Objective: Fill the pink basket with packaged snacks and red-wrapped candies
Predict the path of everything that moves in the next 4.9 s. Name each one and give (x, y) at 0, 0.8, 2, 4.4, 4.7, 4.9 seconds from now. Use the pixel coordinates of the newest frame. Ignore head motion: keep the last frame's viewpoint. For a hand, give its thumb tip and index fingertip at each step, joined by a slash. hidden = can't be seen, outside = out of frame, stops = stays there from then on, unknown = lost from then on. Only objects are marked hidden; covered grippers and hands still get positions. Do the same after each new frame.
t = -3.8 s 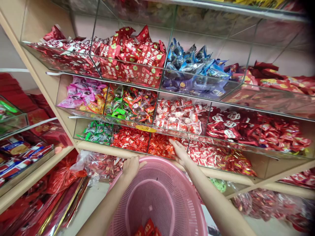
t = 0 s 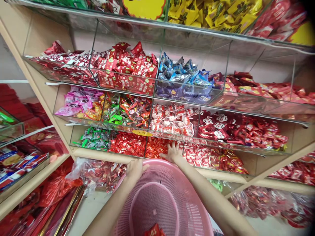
right hand: (161, 155)/(168, 144) (162, 159)/(170, 149) (167, 146)/(169, 141) unknown

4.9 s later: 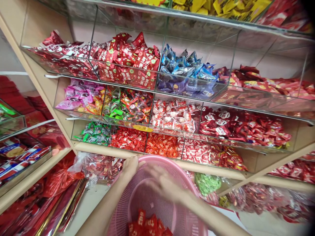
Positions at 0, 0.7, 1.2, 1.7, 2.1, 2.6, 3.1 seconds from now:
right hand: (149, 184)/(145, 169) (159, 144)/(166, 136) (161, 145)/(164, 139) (159, 145)/(167, 138) (162, 144)/(165, 139) (164, 143)/(164, 139) (165, 141)/(165, 136)

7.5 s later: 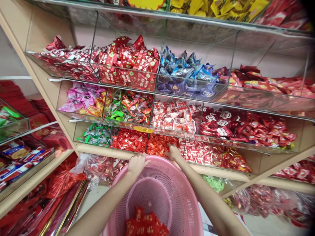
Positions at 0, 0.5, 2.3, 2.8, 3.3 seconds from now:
right hand: (166, 153)/(167, 146) (168, 145)/(169, 142) unknown

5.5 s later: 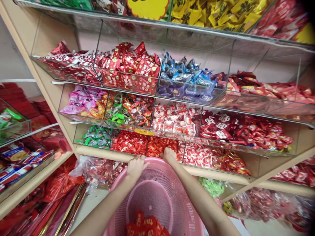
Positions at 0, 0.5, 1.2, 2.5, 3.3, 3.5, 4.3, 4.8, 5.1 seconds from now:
pink plastic basket: (151, 203) (152, 203) (152, 203) (152, 200) (152, 190) (152, 189) (153, 186) stops

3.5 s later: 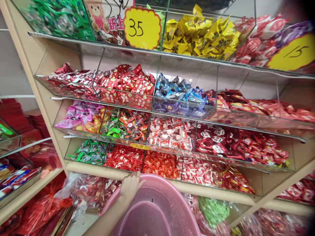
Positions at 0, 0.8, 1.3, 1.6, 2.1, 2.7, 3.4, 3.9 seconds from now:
pink plastic basket: (148, 214) (149, 209) (149, 208) (149, 208) (149, 221) (149, 222) (149, 225) (148, 228)

